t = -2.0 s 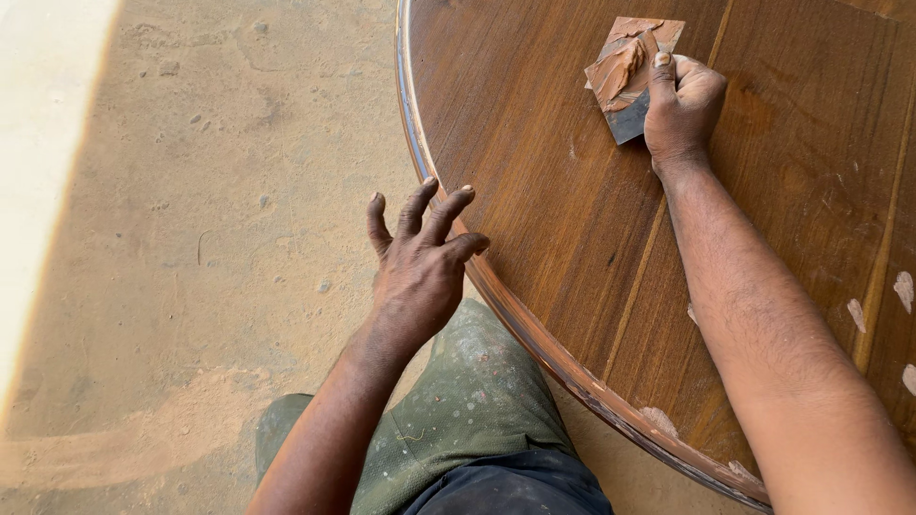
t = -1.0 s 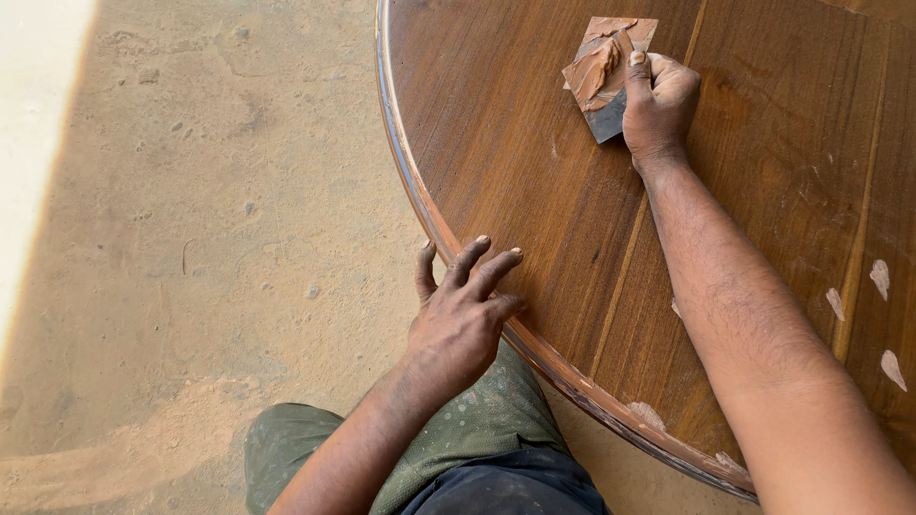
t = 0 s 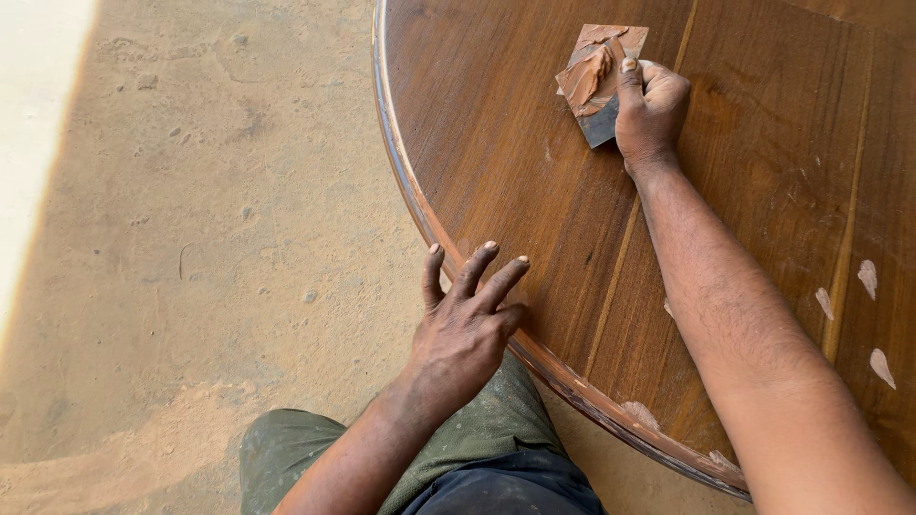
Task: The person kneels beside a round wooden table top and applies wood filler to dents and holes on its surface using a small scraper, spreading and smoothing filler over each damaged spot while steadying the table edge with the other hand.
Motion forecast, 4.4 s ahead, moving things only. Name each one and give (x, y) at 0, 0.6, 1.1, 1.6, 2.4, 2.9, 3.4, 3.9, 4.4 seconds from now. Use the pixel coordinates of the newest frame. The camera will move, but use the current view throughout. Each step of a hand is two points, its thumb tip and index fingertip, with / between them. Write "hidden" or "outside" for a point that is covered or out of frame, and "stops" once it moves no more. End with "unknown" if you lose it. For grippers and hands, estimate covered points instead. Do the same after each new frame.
metal scrapers with brown wood filler: (598, 83) (595, 85) (593, 85) (592, 84) (594, 85) (592, 85) (596, 84) (610, 76) (620, 66)
left hand: (495, 320)/(518, 313) (501, 334)/(520, 314) (487, 346)/(513, 329) (572, 389)/(584, 364) (555, 396)/(573, 381) (532, 394)/(560, 369) (530, 398)/(559, 383) (458, 345)/(466, 350) (488, 341)/(485, 323)
right hand: (628, 56)/(621, 100) (624, 60)/(620, 106) (623, 60)/(620, 105) (623, 58)/(620, 105) (625, 56)/(618, 101) (623, 56)/(620, 105) (627, 55)/(618, 99) (640, 49)/(634, 91) (654, 36)/(648, 82)

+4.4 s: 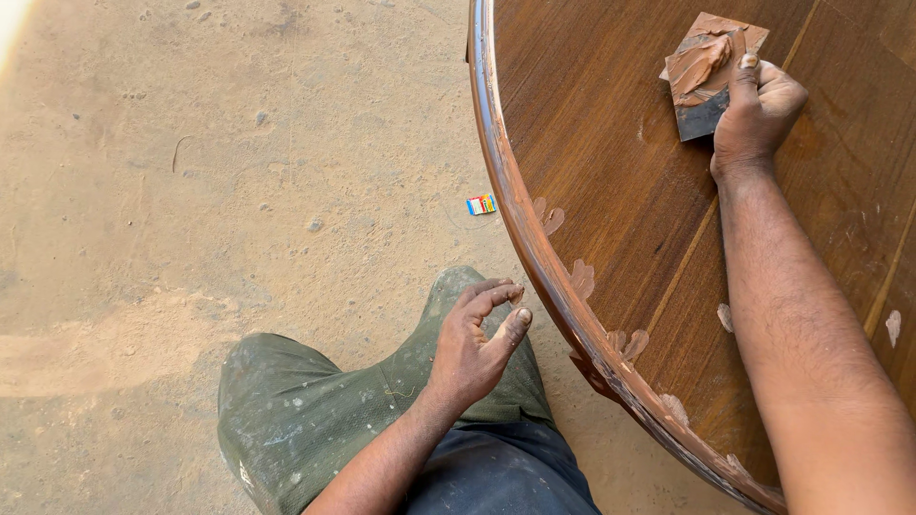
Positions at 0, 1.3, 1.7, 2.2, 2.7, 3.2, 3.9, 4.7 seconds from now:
metal scrapers with brown wood filler: (708, 74) (703, 77) (706, 74) (716, 70) (725, 57) (747, 67) (740, 49) (741, 63)
left hand: (525, 315)/(518, 297) (496, 229)/(503, 208) (494, 225)/(512, 194) (507, 230)/(520, 197) (494, 247)/(503, 221) (547, 348)/(556, 320) (556, 387)/(557, 358) (439, 317)/(426, 295)
right hand: (753, 52)/(732, 98) (746, 59)/(722, 90) (747, 58)/(726, 87) (757, 58)/(736, 72) (772, 45)/(745, 58) (796, 27)/(782, 51) (795, 32)/(771, 50) (792, 37)/(768, 51)

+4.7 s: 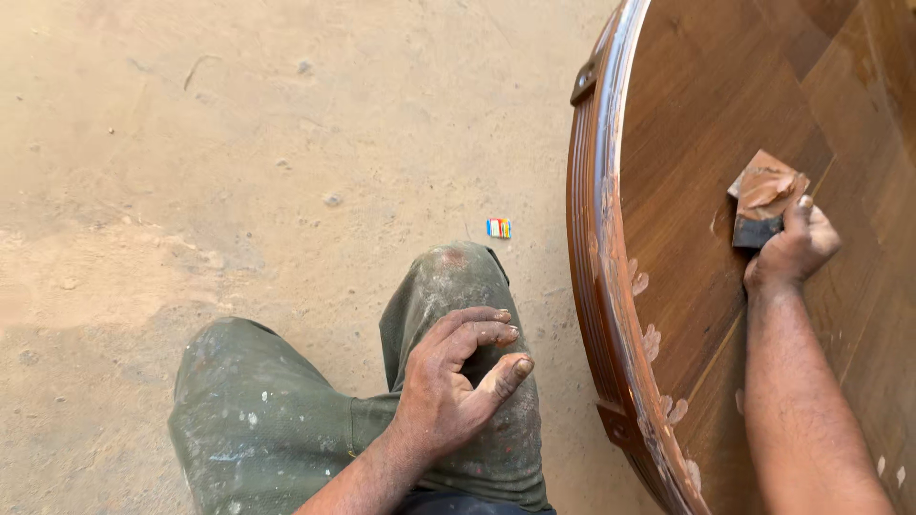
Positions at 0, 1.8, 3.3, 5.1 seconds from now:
metal scrapers with brown wood filler: (766, 197) hidden (773, 75) hidden
left hand: (526, 365)/(508, 336) (566, 269)/(592, 233) (544, 150)/(560, 133) (506, 88)/(498, 92)

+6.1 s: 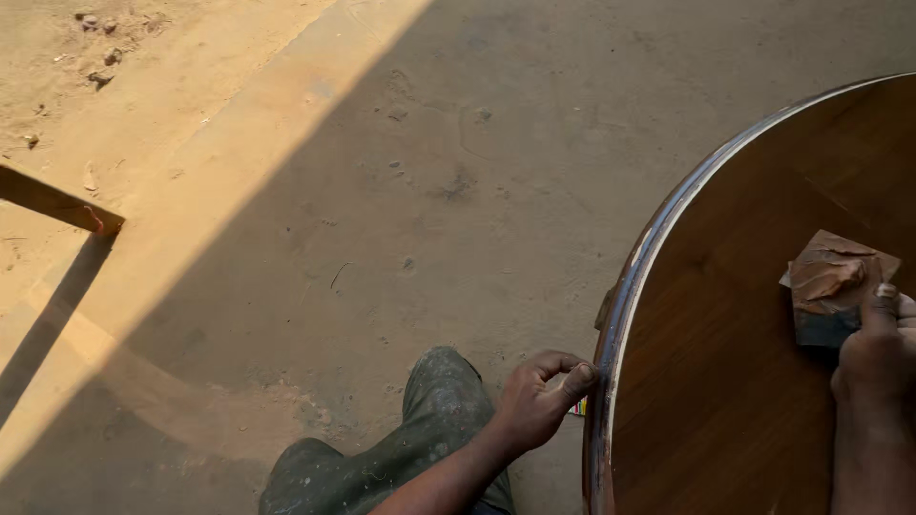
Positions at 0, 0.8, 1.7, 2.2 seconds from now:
metal scrapers with brown wood filler: (834, 288) (856, 303) (810, 321) (813, 322)
left hand: (589, 372)/(589, 378) (586, 421)/(607, 380) (574, 487)/(609, 436) outside/(608, 475)
right hand: (885, 301)/(856, 312) outside/(885, 353) (871, 322)/(831, 352) (868, 322)/(830, 341)

